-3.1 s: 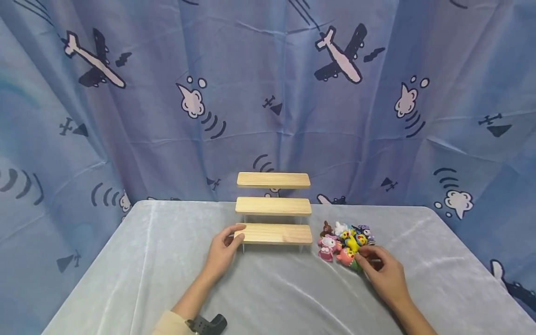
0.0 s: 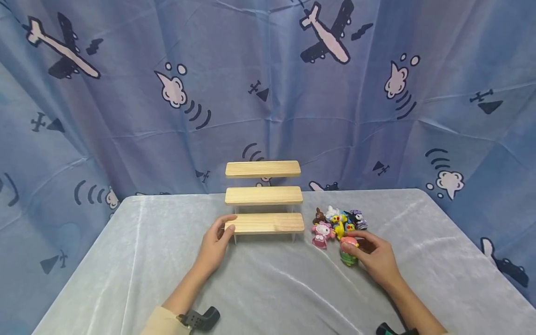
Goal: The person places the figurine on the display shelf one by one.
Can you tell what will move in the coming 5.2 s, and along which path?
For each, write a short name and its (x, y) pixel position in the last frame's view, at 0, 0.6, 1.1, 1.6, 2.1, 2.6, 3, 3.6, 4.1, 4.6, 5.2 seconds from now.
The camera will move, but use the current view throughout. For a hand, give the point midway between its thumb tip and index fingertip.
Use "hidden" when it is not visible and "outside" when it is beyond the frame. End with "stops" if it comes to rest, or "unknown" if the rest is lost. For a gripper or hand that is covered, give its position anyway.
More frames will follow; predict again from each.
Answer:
pink-hooded yellow and green figurine: (349, 250) (344, 246) (344, 248) (343, 249) (342, 249) (343, 250) (343, 249) (331, 234) (296, 195) (288, 188) (261, 210)
right hand: (353, 239) (347, 242) (346, 243) (349, 240) (348, 240) (348, 243) (345, 245) (335, 232) (301, 194) (292, 185) (264, 207)

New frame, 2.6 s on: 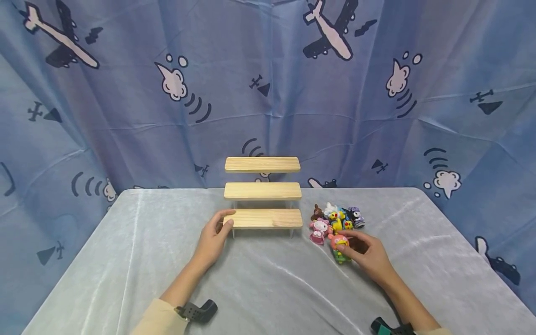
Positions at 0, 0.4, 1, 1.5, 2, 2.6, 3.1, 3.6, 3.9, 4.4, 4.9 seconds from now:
pink-hooded yellow and green figurine: (340, 247) (340, 245) (330, 230) (296, 191) (288, 183) (261, 205) (259, 209) (257, 211) stops
right hand: (345, 239) (343, 241) (333, 228) (301, 190) (291, 181) (263, 202) (262, 207) (261, 209) stops

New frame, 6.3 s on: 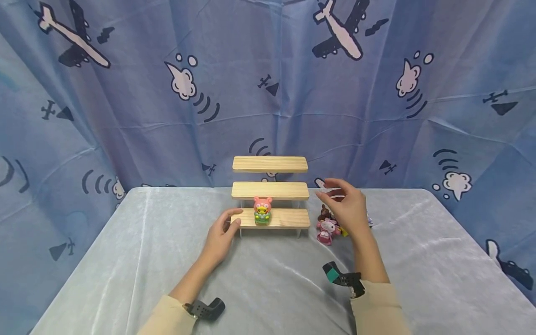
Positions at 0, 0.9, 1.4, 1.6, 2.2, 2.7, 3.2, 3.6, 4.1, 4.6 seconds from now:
small brown animal figurine: (324, 213) (325, 212) (319, 213) (317, 210) (314, 211) (304, 217) (303, 214) (303, 214) (299, 213) (291, 213)
right hand: (328, 187) (328, 207) (328, 202) (328, 199) (321, 200) (307, 208) (308, 213) (308, 213) (303, 213) (295, 213)

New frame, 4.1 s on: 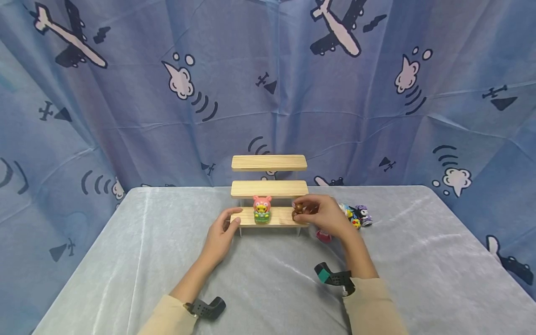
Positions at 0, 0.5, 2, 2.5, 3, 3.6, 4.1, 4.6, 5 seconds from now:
small brown animal figurine: (299, 211) (291, 212) (280, 213) stops
right hand: (303, 211) (294, 212) (311, 205) unknown

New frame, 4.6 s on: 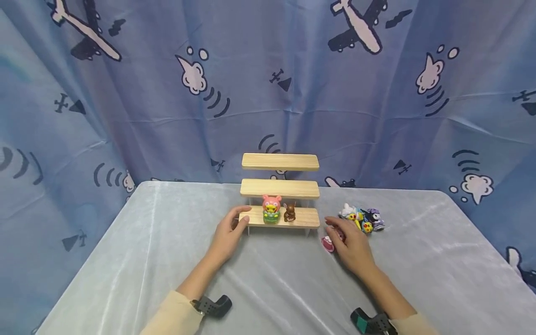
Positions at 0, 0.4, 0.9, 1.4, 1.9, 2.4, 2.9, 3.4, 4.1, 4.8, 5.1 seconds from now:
right hand: (334, 223) (331, 227) (334, 228) (327, 233) (328, 231) (328, 231) (332, 227) stops

